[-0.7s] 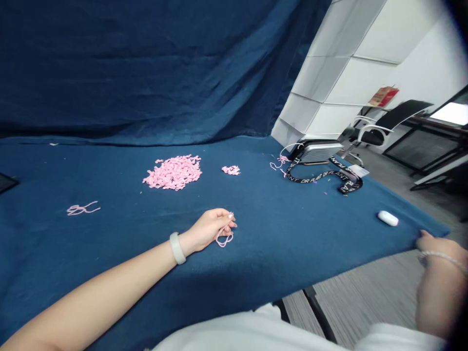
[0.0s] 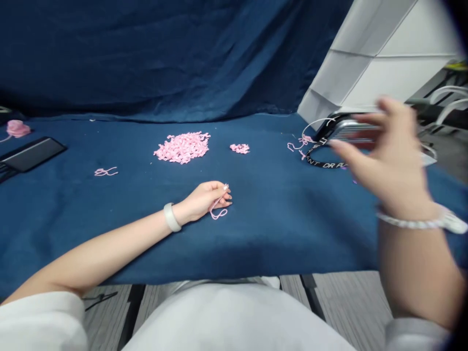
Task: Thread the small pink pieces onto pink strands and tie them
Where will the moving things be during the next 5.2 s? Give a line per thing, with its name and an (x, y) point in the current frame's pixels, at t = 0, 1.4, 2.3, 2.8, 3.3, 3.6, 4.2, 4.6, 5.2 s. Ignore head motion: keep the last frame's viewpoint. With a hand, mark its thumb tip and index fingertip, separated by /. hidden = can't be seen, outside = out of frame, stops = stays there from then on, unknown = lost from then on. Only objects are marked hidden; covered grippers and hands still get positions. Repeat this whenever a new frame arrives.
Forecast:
pink yarn strand: (218, 208) (225, 199) (220, 210) (223, 210) (224, 209) (225, 209) stops
left hand: (231, 190)/(226, 193) (224, 184)/(222, 187) (225, 188)/(223, 191) (229, 191)/(226, 195) (231, 193)/(228, 199) (235, 198)/(229, 202) (237, 202)/(232, 208) stops

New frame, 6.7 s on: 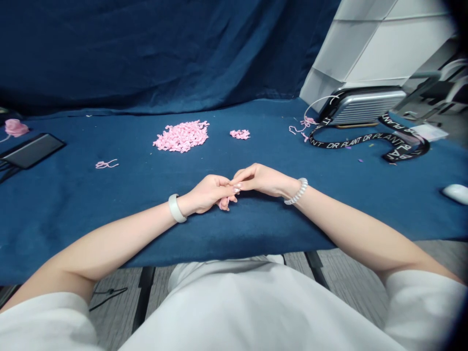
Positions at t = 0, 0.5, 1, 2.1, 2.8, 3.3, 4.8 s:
pink yarn strand: (229, 196) (230, 194) (232, 188) stops
right hand: (236, 189)/(228, 188) (230, 181)/(232, 185) (234, 172)/(236, 180) (233, 177)/(233, 182) stops

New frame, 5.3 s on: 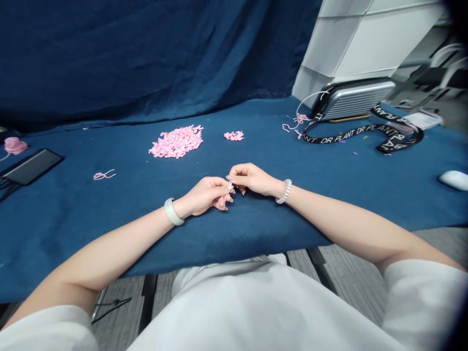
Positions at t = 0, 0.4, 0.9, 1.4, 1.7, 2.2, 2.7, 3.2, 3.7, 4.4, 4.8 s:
right hand: (227, 176)/(231, 184) (225, 178)/(232, 192) (223, 179)/(231, 192) (225, 171)/(232, 185) (225, 174)/(232, 189) (227, 176)/(236, 188) (229, 171)/(233, 184) stops

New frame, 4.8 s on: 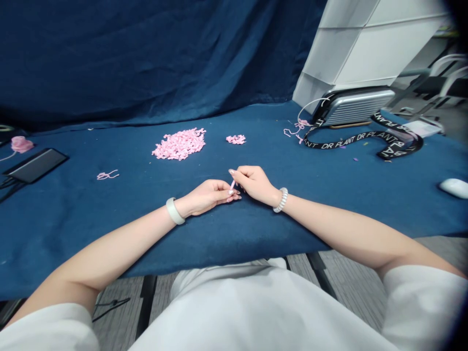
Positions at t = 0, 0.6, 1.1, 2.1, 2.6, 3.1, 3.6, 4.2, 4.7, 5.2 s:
pink yarn strand: (233, 185) (232, 187) (233, 191) (236, 182) (236, 194) (234, 198) (227, 184) (225, 178) stops
left hand: (236, 193)/(235, 195) (238, 198)/(236, 198) (240, 198)/(238, 200) (237, 193)/(236, 196) (231, 203)/(234, 203) (231, 205)/(234, 204) (226, 185)/(228, 188) (227, 178)/(227, 181) stops
right hand: (231, 171)/(237, 185) (230, 175)/(235, 188) (231, 177)/(240, 191) (238, 162)/(243, 179) (227, 176)/(236, 190) (226, 179)/(234, 193) (226, 173)/(232, 185) stops

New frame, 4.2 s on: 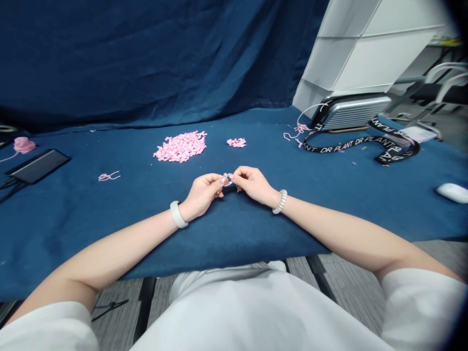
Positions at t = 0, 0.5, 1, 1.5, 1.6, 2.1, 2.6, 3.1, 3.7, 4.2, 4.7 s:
pink yarn strand: (227, 180) (226, 179) (227, 180) (229, 183) (230, 184) (232, 190) (233, 194) (232, 193) (232, 191) (231, 181) (227, 180)
left hand: (228, 180)/(228, 183) (226, 177)/(227, 179) (227, 180)/(226, 182) (231, 182)/(231, 184) (233, 184)/(232, 185) (235, 191)/(236, 189) (238, 198)/(233, 196) (236, 193)/(231, 193) (234, 192)/(229, 192) (232, 182)/(227, 183) (227, 181)/(225, 181)
right hand: (229, 174)/(233, 183) (230, 174)/(236, 181) (230, 176)/(235, 183) (232, 177)/(236, 183) (232, 177)/(236, 183) (231, 181)/(234, 187) (225, 191)/(231, 189) (230, 173)/(232, 192) (228, 184)/(233, 194) (231, 173)/(237, 183) (230, 183)/(230, 183)

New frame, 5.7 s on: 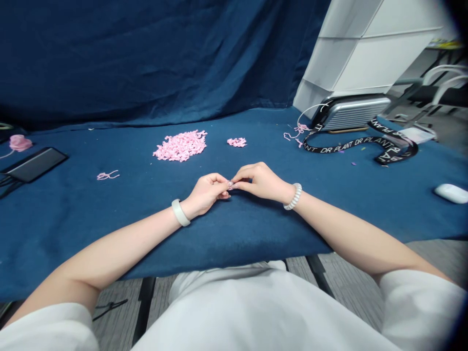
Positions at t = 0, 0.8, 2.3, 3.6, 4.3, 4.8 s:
left hand: (234, 184)/(227, 186) (235, 186)/(234, 188) (222, 178)/(225, 177) (233, 179)/(233, 180) (232, 181)/(229, 185) (226, 181)/(224, 182)

